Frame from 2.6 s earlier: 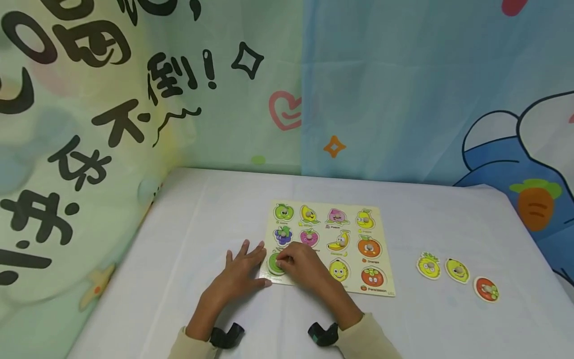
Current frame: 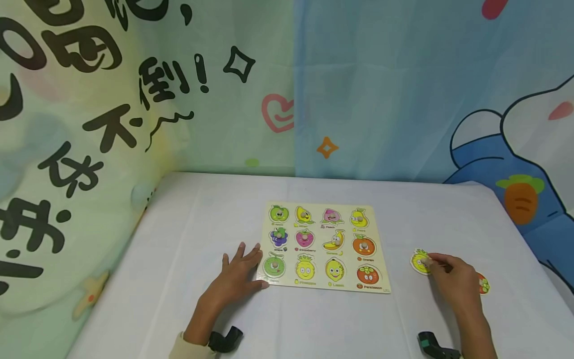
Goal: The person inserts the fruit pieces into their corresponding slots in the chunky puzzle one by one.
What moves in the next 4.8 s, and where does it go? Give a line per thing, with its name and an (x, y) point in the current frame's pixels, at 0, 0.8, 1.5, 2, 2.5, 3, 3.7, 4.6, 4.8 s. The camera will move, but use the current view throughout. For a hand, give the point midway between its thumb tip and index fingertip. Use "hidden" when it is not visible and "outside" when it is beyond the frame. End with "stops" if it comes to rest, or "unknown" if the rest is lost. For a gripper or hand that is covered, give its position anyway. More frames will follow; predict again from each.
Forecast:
yellow pineapple puzzle piece: (422, 262) (419, 261) (391, 248) (355, 250) (330, 256) (309, 263) (305, 267) stops
right hand: (434, 255) (429, 256) (399, 243) (364, 247) (339, 253) (321, 260) (315, 261) stops

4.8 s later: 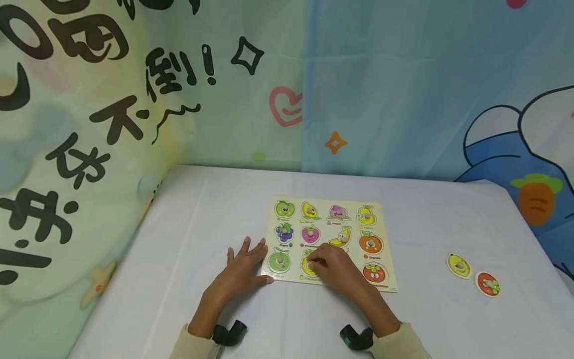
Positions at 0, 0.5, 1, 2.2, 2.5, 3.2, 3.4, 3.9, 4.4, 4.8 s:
yellow lemon puzzle piece: (458, 265) (458, 265) (458, 265) (458, 265) (458, 265) (454, 262) (448, 257) (426, 251) (393, 252) (366, 258)
right hand: (319, 259) (339, 245) (378, 239) (464, 255) (469, 258) (465, 257) (459, 253) (435, 247) (401, 248) (375, 255)

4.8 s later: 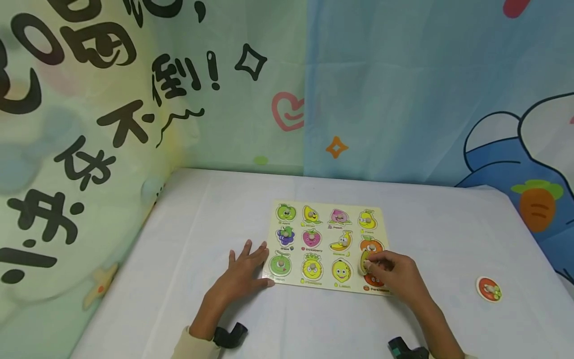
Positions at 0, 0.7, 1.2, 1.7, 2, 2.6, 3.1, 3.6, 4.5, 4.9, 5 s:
yellow lemon puzzle piece: (367, 262) (345, 269) stops
right hand: (376, 259) (356, 267) (350, 267) (348, 267) (348, 267) (354, 262) (387, 255) (437, 255) (496, 282) (489, 287) (487, 287)

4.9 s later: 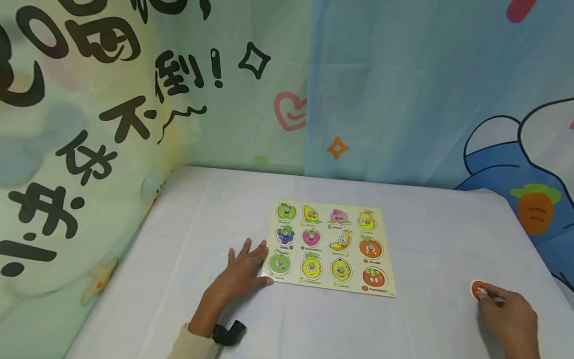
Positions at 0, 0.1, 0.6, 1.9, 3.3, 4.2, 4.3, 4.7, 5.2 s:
red persimmon puzzle piece: (482, 291) (478, 291) (457, 282) (394, 268) (386, 273) (377, 273) stops
right hand: (487, 289) (485, 289) (466, 276) (399, 262) (393, 266) (387, 269) (386, 269) (384, 270) (382, 272)

